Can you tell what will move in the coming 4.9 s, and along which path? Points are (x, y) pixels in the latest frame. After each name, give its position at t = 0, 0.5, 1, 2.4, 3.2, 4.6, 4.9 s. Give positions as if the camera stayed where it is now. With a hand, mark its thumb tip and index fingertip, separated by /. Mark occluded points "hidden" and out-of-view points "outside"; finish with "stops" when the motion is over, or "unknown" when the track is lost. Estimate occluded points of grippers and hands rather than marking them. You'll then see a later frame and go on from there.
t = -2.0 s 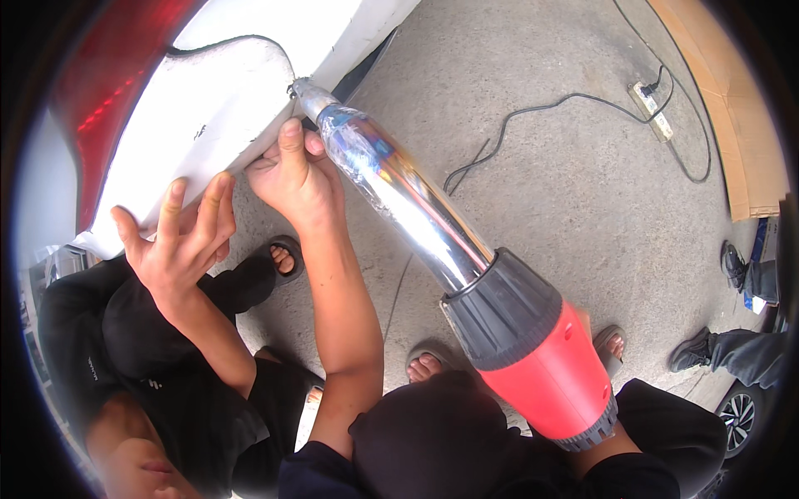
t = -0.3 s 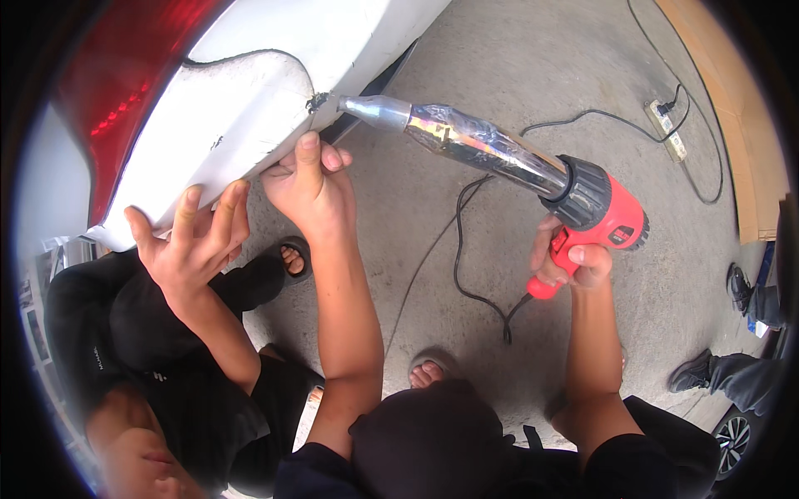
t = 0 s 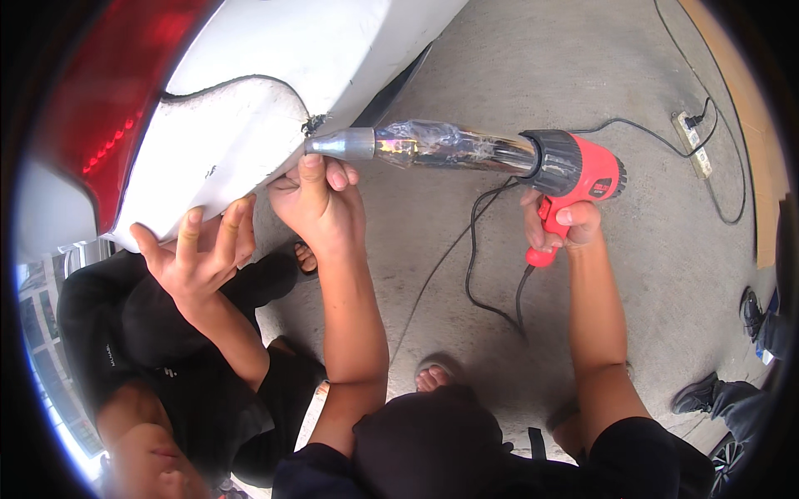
red and black heat gun: (562, 163) (529, 138) (525, 141) (538, 142) (517, 130) (520, 140) (526, 135)
left hand: (300, 153)/(314, 143) (303, 153)/(314, 161) (305, 150)/(313, 156) (303, 152)/(312, 147) (304, 153)/(310, 146) (311, 145)/(307, 137) (308, 147)/(309, 140)
right hand: (568, 219)/(521, 198) (543, 186)/(493, 174) (540, 191)/(491, 176) (551, 193)/(502, 177) (534, 178)/(488, 170) (539, 185)/(492, 180) (543, 182)/(498, 176)

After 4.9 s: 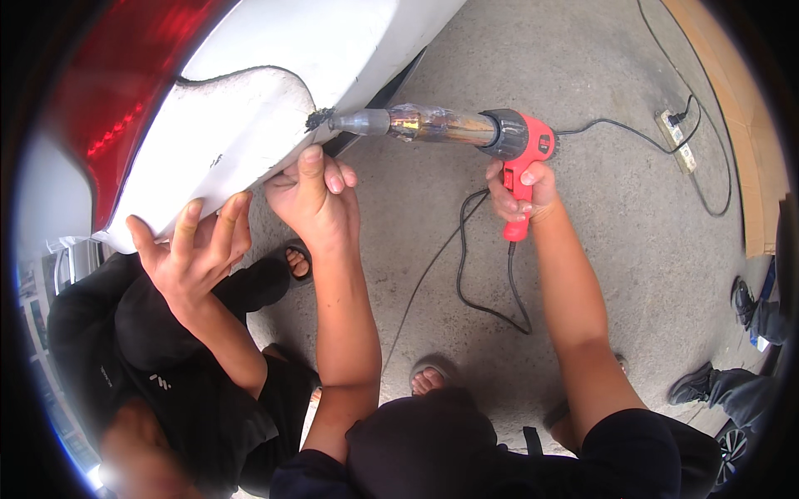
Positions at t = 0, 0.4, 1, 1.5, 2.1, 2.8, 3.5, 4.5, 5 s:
red and black heat gun: (513, 135) (513, 133) (554, 52) (538, 50) hidden hidden hidden (542, 57) (542, 57)
left hand: (304, 144)/(305, 137) (306, 145)/(301, 137) (307, 146)/(304, 140) (317, 146)/(313, 142) (335, 135)/(316, 123) (330, 131)/(315, 123) (330, 131)/(312, 120) (320, 133)/(313, 125) (316, 132)/(320, 129)
right hand: (531, 179)/(487, 174) (530, 180)/(489, 174) (554, 69)/(530, 67) (539, 62)/(535, 76) (371, 58)/outside (325, 44)/outside (380, 70)/outside (424, 205)/(425, 155) (315, 140)/(347, 165)

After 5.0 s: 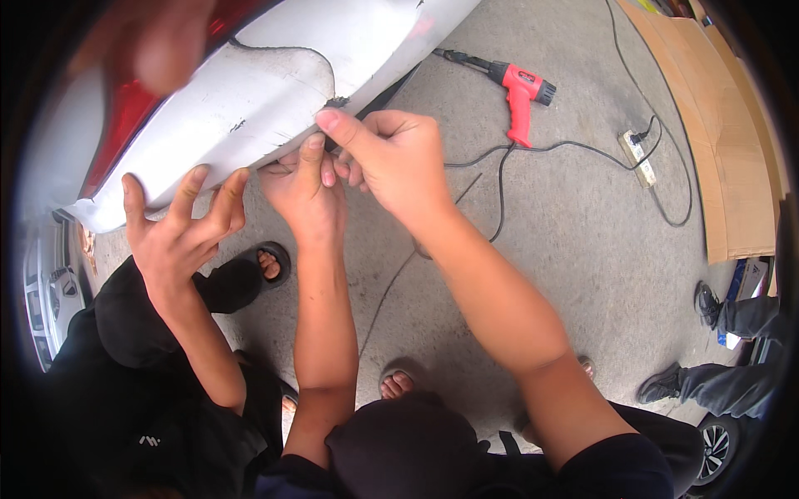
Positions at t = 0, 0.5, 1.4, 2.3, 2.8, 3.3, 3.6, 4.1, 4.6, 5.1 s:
left hand: (312, 129)/(314, 128) (310, 131)/(309, 126) (313, 129)/(312, 125) (311, 129)/(309, 126) (311, 129)/(310, 123) (315, 127)/(309, 115) (317, 127)/(317, 118) (331, 128)/(316, 120) stops
right hand: (316, 134)/(339, 162) (329, 114)/(348, 150) (332, 120)/(345, 139) (353, 110)/(351, 154) (330, 109)/(341, 151) (373, 176)/(348, 104) (379, 185)/(347, 113) (368, 96)/(290, 30) (365, 103)/(288, 36) (380, 112)/(307, 44)

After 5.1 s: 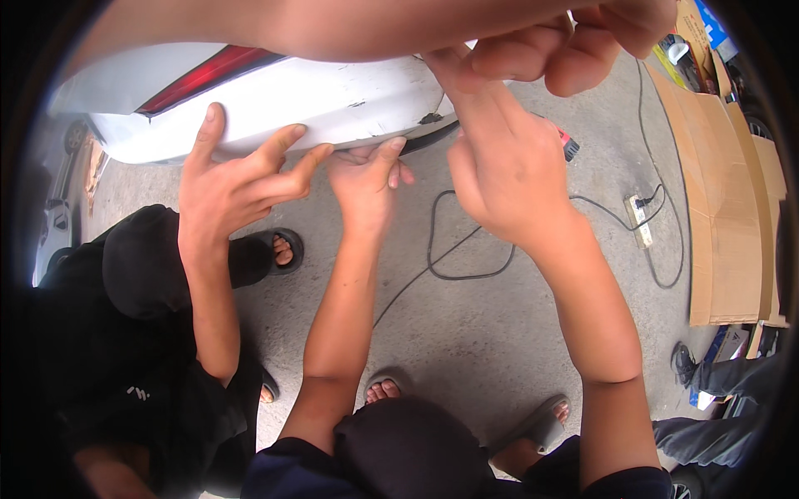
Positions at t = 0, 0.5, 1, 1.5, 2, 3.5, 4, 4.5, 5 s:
left hand: (399, 137)/(388, 127) (399, 137)/(388, 129) (397, 137)/(381, 124) (393, 134)/(377, 119) (386, 135)/(372, 123) (390, 137)/(374, 120) (391, 137)/(368, 121) (385, 142)/(364, 133) (381, 139)/(358, 130)
right hand: (467, 133)/(437, 61) (461, 123)/(444, 85) (472, 120)/(445, 81) (475, 115)/(441, 79) (516, 118)/(492, 77) (424, 128)/(429, 122) (426, 146)/(434, 133) (486, 231)/(492, 218) (485, 242)/(489, 225)

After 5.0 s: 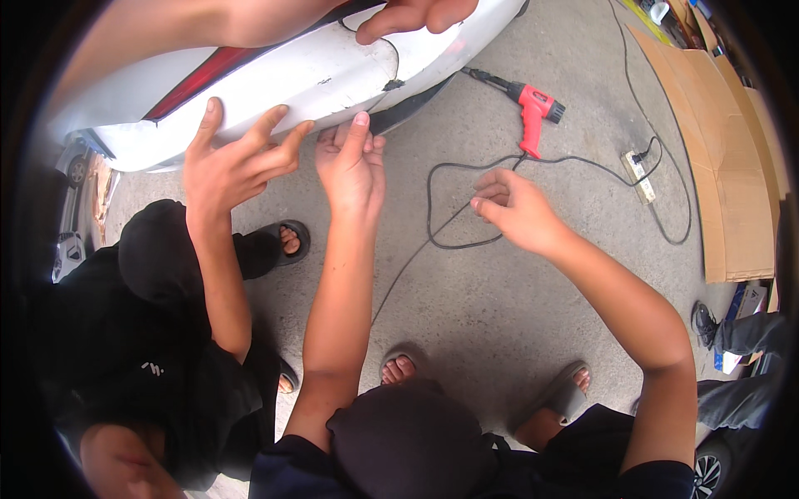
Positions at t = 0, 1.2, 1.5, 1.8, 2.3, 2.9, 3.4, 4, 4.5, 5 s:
left hand: (361, 116)/(341, 113) (351, 128)/(349, 120) (323, 142)/(315, 139) (319, 49)/(310, 29) (325, 32)/(323, 25) (327, 30)/(321, 25) (316, 114)/(318, 115) (296, 120)/(317, 106) (294, 115)/(311, 95) (295, 112)/(309, 92)
right hand: (476, 202)/(480, 188) (402, 155)/(403, 121) (428, 113)/(419, 72) (407, 38)/outside (410, 51)/(371, 13) (418, 63)/(368, 22) (428, 64)/(445, 25) (402, 45)/(403, 64) (429, 35)/(407, 64) (445, 47)/(419, 59)

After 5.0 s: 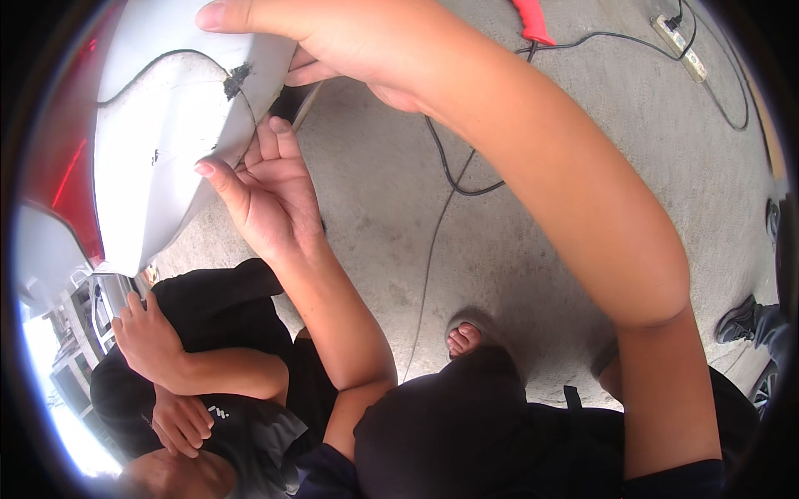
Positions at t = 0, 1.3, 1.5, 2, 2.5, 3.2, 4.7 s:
thin black plastic welding rod: (471, 157) (471, 157) (471, 157) (471, 157) (471, 157) (471, 157) (605, 484)
left hand: (193, 169)/(212, 119) (219, 146)/(250, 108) (217, 147)/(247, 114) (247, 151)/(272, 112) (289, 72)/(275, 30) (228, 125)/(241, 90) (652, 378)/(692, 409)
right hand: outside/(251, 18) (235, 25)/(292, 21) (228, 28)/(286, 30) (230, 47)/(263, 59) (242, 3)/(296, 34) (541, 6)/(555, 13) outside

